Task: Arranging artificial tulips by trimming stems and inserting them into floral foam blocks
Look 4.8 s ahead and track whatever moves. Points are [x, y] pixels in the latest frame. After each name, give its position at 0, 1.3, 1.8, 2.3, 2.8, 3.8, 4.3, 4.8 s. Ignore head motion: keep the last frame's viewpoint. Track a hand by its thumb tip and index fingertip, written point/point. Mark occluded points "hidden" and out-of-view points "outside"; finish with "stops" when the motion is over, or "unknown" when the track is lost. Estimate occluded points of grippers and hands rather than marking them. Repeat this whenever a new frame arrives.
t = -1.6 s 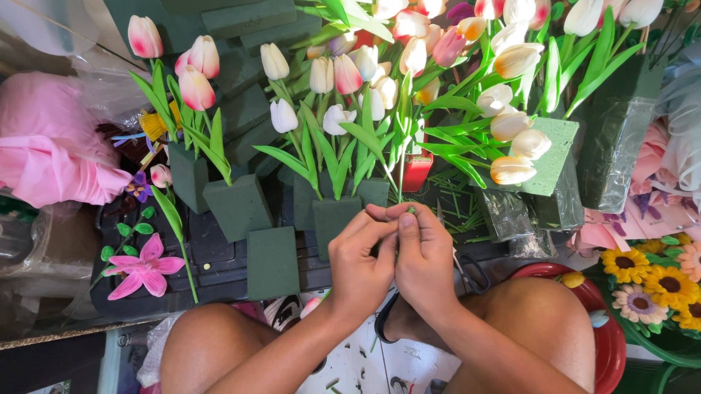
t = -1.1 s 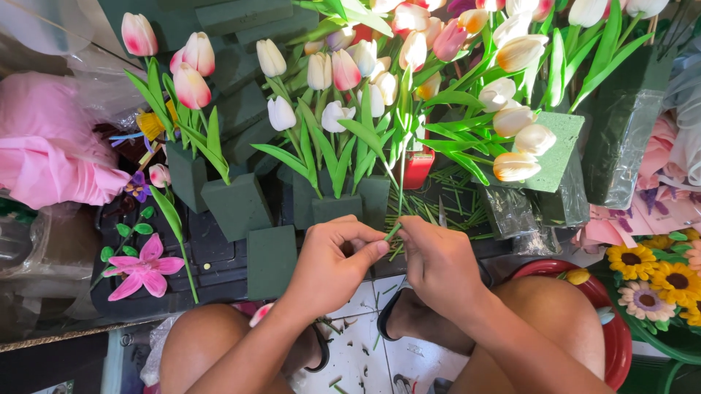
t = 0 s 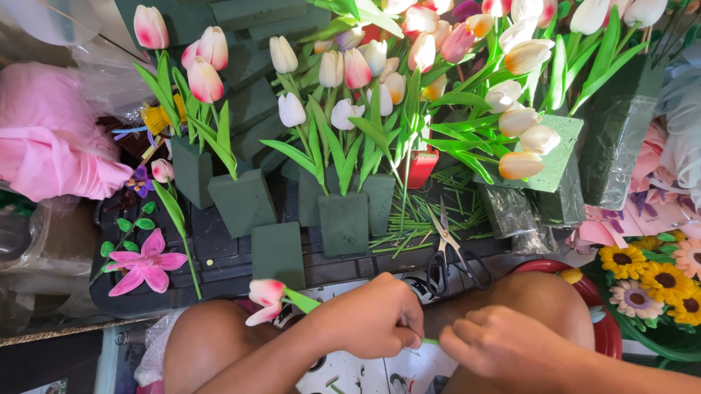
pink and cream tulip with a splayed petal: [305, 303] [332, 311] [384, 268] [375, 269] [283, 305] [378, 256] [297, 312] [368, 330]
left hand: [414, 338]/[415, 345] [417, 261]/[422, 267] [415, 252]/[418, 246] [411, 264]/[414, 261] [409, 286]/[413, 288] [408, 249]/[406, 251] [419, 292]/[420, 300] [419, 307]/[421, 303]
right hand: [470, 349]/[457, 340] [430, 251]/[396, 235] [420, 248]/[406, 222] [434, 256]/[432, 252] [461, 297]/[460, 297] [429, 238]/[416, 222] [480, 276]/[465, 283] [436, 286]/[420, 289]

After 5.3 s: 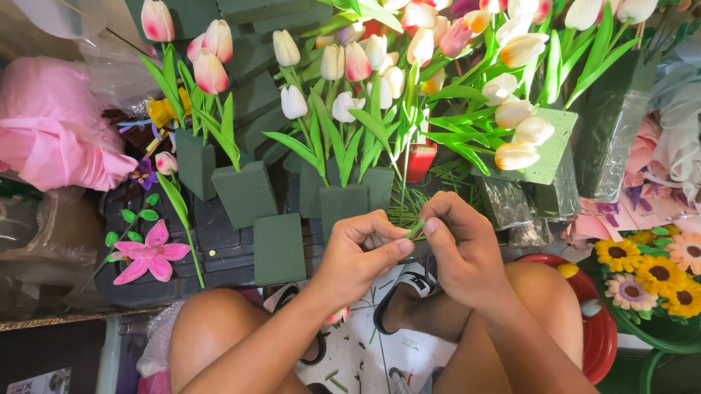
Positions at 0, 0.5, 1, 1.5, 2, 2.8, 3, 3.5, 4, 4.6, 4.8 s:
pink and cream tulip with a splayed petal: [342, 311] [315, 279] [385, 253] [363, 323] [363, 308] [318, 297] [347, 148] [330, 140] [343, 145] [381, 155] [409, 173]
left hand: [409, 245]/[407, 239] [406, 237]/[404, 229] [411, 241]/[415, 241] [408, 239]/[410, 246] [393, 222]/[405, 227] [392, 237]/[403, 245] [383, 225]/[398, 221] [356, 194]/[358, 193] [363, 197]/[363, 202] [382, 212]/[382, 209] [397, 229]/[401, 228]
right hand: [430, 218]/[422, 226] [428, 220]/[443, 250] [434, 220]/[421, 240] [428, 225]/[426, 233] [415, 224]/[420, 235] [408, 237]/[394, 241] [418, 226]/[412, 218] [372, 261]/[368, 227] [379, 252]/[375, 238] [395, 237]/[393, 210] [428, 212]/[418, 193]

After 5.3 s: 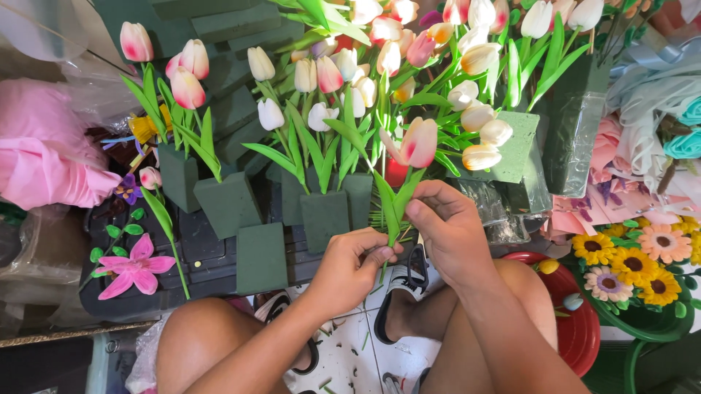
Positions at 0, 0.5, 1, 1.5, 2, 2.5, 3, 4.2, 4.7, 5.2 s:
pink and cream tulip with a splayed petal: [400, 197] [379, 183] [393, 187] [397, 189] [384, 193] [320, 188] [280, 201] [262, 200] stops
left hand: [391, 245]/[399, 255] [376, 232]/[388, 236] [372, 235]/[375, 245] [261, 227]/[242, 220] [261, 251]/[243, 242] [261, 259]/[253, 234] [259, 268]/[257, 245] stops
right hand: [410, 203]/[406, 193] [406, 197]/[401, 200] [382, 218]/[381, 207] [380, 219]/[377, 215] [370, 224]/[364, 218] [308, 220]/[299, 209] [275, 224]/[270, 224] [260, 223]/[257, 224] stops

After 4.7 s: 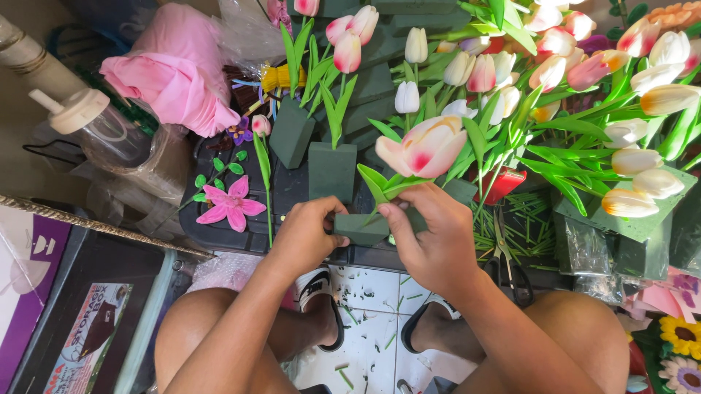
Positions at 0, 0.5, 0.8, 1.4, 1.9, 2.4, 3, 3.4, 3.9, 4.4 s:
pink and cream tulip with a splayed petal: [396, 181] [396, 177] [399, 178] [396, 182] [395, 190] [396, 188] [396, 185] [393, 193] [395, 193] [390, 197]
right hand: [386, 201]/[384, 201] [386, 201]/[383, 202] [389, 201]/[386, 202] [386, 205]/[383, 202] [388, 210]/[382, 206] [390, 209]/[386, 205] [390, 206]/[383, 203] [391, 213]/[385, 209] [389, 214]/[386, 210] [385, 217]/[381, 213]

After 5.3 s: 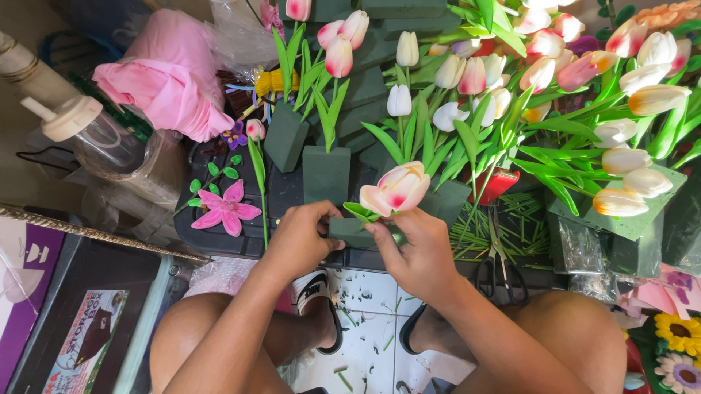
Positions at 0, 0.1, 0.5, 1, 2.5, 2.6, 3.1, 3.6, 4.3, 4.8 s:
pink and cream tulip with a splayed petal: [379, 206] [379, 206] [378, 208] [375, 209] [368, 213] [368, 209] [346, 147] [339, 133] [328, 125] [328, 125]
green floral foam block: [350, 233] [350, 233] [350, 233] [349, 233] [347, 232] [347, 231] [348, 215] [341, 210] stops
left hand: [337, 247]/[340, 225] [337, 247]/[341, 225] [337, 248]/[340, 226] [337, 248]/[340, 225] [338, 249]/[340, 225] [336, 246]/[338, 223] [335, 226]/[334, 206] [331, 220]/[324, 199] [215, 177]/[214, 171] [279, 205]/[259, 201]
right hand: [374, 222]/[374, 220] [376, 223]/[373, 222] [373, 226]/[372, 224] [372, 226]/[368, 226] [364, 227]/[361, 223] [365, 226]/[364, 220] [391, 223]/[395, 194] [389, 230]/[389, 203] [454, 231]/[459, 237] [436, 238]/[442, 239]

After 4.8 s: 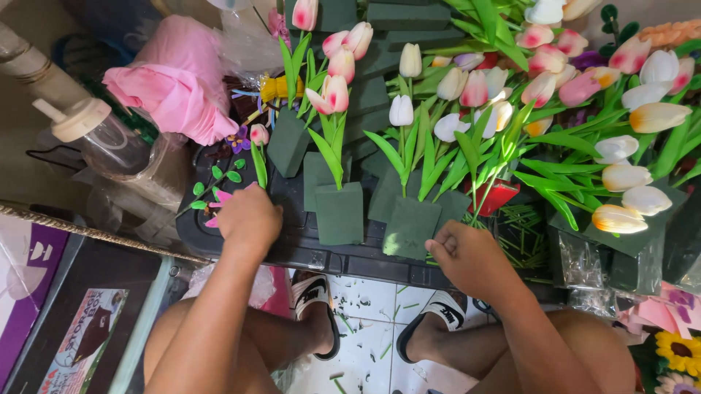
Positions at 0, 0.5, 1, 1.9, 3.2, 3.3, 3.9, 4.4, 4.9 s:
pink and cream tulip with a splayed petal: [332, 131] [332, 131] [332, 131] [332, 131] [391, 153] [394, 160] [375, 187] [375, 188] [384, 193]
green floral foam block: [340, 213] [340, 213] [340, 213] [337, 210] [368, 206] [371, 209] [370, 223] stops
pink and cream closed tulip: [260, 172] [263, 175] [254, 137] [493, 203] [554, 215] [552, 216] [535, 230] [520, 244] [506, 246]
left hand: [279, 209]/[261, 204] [261, 212]/[246, 213] [270, 213]/[271, 214] [354, 225]/[304, 188] [378, 231]/[349, 175] [380, 235]/[355, 177] [371, 251]/[362, 192] [369, 251]/[363, 194] [364, 252]/[367, 194]
right hand: [434, 247]/[440, 247] [421, 253]/[426, 253] [408, 243]/[403, 246] [423, 220]/[417, 213] [452, 213]/[444, 204] [451, 214]/[443, 207] [441, 224]/[430, 216] [427, 233]/[416, 225] [420, 234]/[410, 227]

